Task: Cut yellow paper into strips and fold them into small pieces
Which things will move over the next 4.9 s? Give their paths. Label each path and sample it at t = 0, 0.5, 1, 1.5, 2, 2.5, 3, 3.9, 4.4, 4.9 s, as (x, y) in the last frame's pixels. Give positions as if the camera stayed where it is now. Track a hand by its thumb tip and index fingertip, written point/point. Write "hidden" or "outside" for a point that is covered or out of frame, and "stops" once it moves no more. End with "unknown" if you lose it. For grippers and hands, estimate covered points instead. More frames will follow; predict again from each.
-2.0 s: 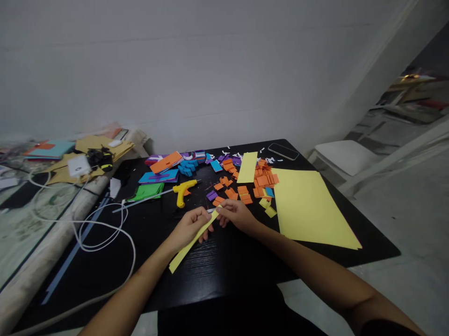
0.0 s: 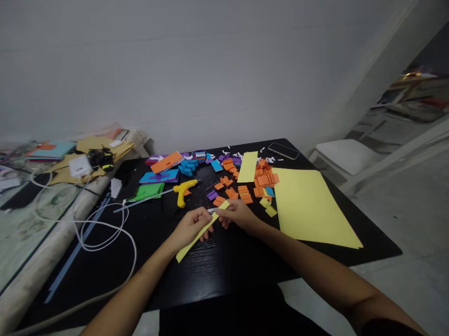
yellow paper strip: (204, 230) (205, 229) (204, 228) (206, 225) (208, 223) (210, 221) (215, 214) (216, 213) (220, 207) (223, 202)
right hand: (215, 211)/(219, 213) (213, 214)/(214, 217) (214, 213)/(215, 216) (215, 211)/(216, 214) (216, 209)/(217, 211) (215, 213)/(216, 215) (219, 206)/(220, 207) (215, 213)/(215, 214) (217, 209)/(217, 211) (220, 202)/(221, 203)

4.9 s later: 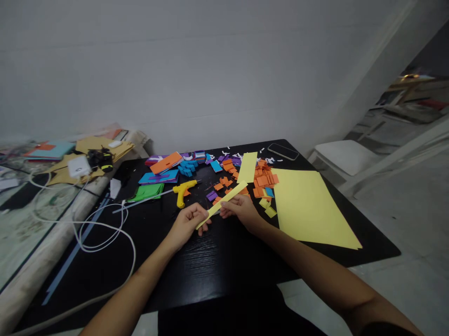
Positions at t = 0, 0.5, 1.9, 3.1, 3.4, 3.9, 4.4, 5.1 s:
yellow paper strip: (223, 203) (227, 197) (214, 216) (209, 229) (208, 233) stops
left hand: (210, 212)/(207, 217) (206, 211)/(203, 216) (213, 218)/(208, 222) (213, 221)/(207, 228) stops
right hand: (220, 203)/(221, 204) (227, 195)/(227, 198) (217, 209)/(218, 210) (213, 219)/(214, 222) (212, 223)/(212, 226) (214, 212)/(220, 219) (218, 204)/(223, 210) (225, 194)/(233, 204)

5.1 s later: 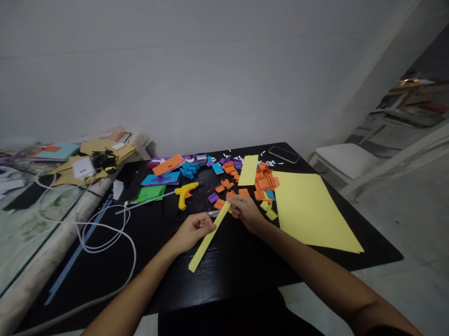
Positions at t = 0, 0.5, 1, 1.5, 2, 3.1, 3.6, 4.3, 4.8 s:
yellow paper strip: (211, 234) (211, 233) (210, 233) (210, 241) (206, 238) (219, 212) (231, 196) (219, 212) (230, 198)
left hand: (217, 225)/(210, 232) (217, 223)/(210, 230) (217, 222)/(213, 229) (217, 221)/(214, 226) (214, 217)/(210, 225) (214, 216)/(211, 222) (212, 214)/(209, 220) (211, 220)/(209, 224) (209, 220)/(208, 222)
right hand: (227, 197)/(235, 206) (214, 218)/(220, 222) (221, 205)/(228, 210) (217, 212)/(224, 218) (214, 218)/(217, 223) (216, 214)/(216, 218) (227, 197)/(230, 203) (215, 214)/(217, 218) (227, 198)/(229, 204)

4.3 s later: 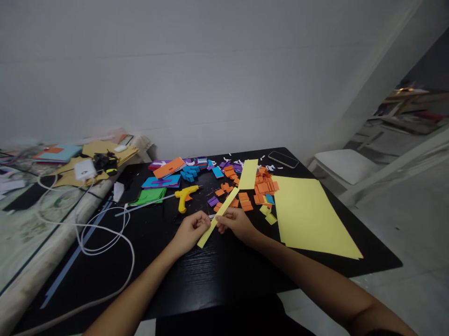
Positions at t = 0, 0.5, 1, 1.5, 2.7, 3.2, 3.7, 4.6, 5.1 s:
yellow paper strip: (219, 216) (230, 202) (218, 217) (228, 204) (228, 241) (211, 224) (193, 213) (192, 205) (188, 203)
left hand: (210, 224)/(209, 227) (209, 224)/(208, 226) (211, 224)/(209, 228) (206, 217)/(204, 221) (209, 215)/(206, 223) (201, 209)/(197, 223) (186, 203)/(184, 213) (200, 206)/(198, 216) (197, 205)/(195, 216)
right hand: (214, 218)/(217, 221) (227, 201)/(229, 207) (215, 218)/(217, 222) (224, 205)/(225, 210) (214, 226)/(217, 232) (215, 225)/(218, 230) (218, 223)/(220, 227) (215, 220)/(217, 222) (219, 215)/(221, 216)

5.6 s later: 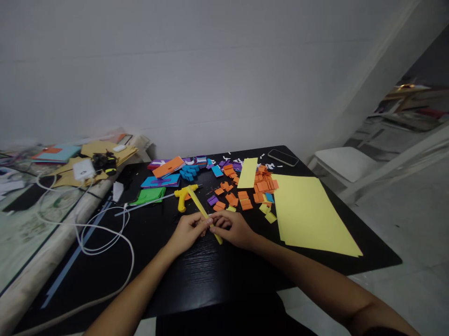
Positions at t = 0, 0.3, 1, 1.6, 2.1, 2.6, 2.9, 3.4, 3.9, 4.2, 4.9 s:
yellow paper strip: (206, 216) (208, 214) (207, 216) (206, 217) (207, 223) (207, 225) (209, 225) (197, 215) (214, 224) (217, 224) (221, 218)
left hand: (212, 221)/(207, 230) (213, 222)/(212, 219) (214, 223)/(211, 222) (205, 212)/(204, 217) (207, 213)/(202, 214) (208, 215)/(202, 214) (208, 214)/(203, 212) (193, 212)/(195, 211) (214, 236)/(212, 237) (215, 236)/(218, 236) (217, 233)/(219, 235)
right hand: (210, 229)/(209, 219) (211, 230)/(213, 221) (209, 231)/(216, 225) (210, 232)/(214, 228) (209, 241)/(212, 232) (211, 234)/(215, 229) (214, 229)/(209, 228) (212, 229)/(208, 230) (217, 213)/(214, 211) (218, 213)/(214, 210) (221, 207)/(218, 205)

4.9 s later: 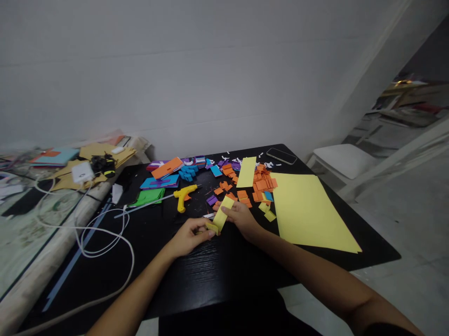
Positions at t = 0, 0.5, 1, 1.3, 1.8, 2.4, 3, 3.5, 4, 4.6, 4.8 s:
yellow paper strip: (220, 217) (220, 220) (214, 223) (214, 223) (214, 223) (216, 219) (213, 232) (215, 233) (215, 233) (221, 230) (221, 230)
left hand: (216, 233)/(218, 234) (218, 233)/(226, 234) (216, 224)/(221, 226) (216, 222)/(217, 228) (216, 222)/(218, 228) (211, 219)/(213, 219) (210, 219)/(212, 213) (211, 220)/(211, 215) (211, 219)/(211, 216) (212, 221)/(210, 220) (212, 221)/(213, 215)
right hand: (220, 207)/(217, 205) (219, 209)/(217, 206) (214, 215)/(213, 217) (219, 209)/(210, 220) (215, 214)/(212, 224) (217, 210)/(213, 214) (212, 220)/(211, 223) (213, 219)/(217, 216) stops

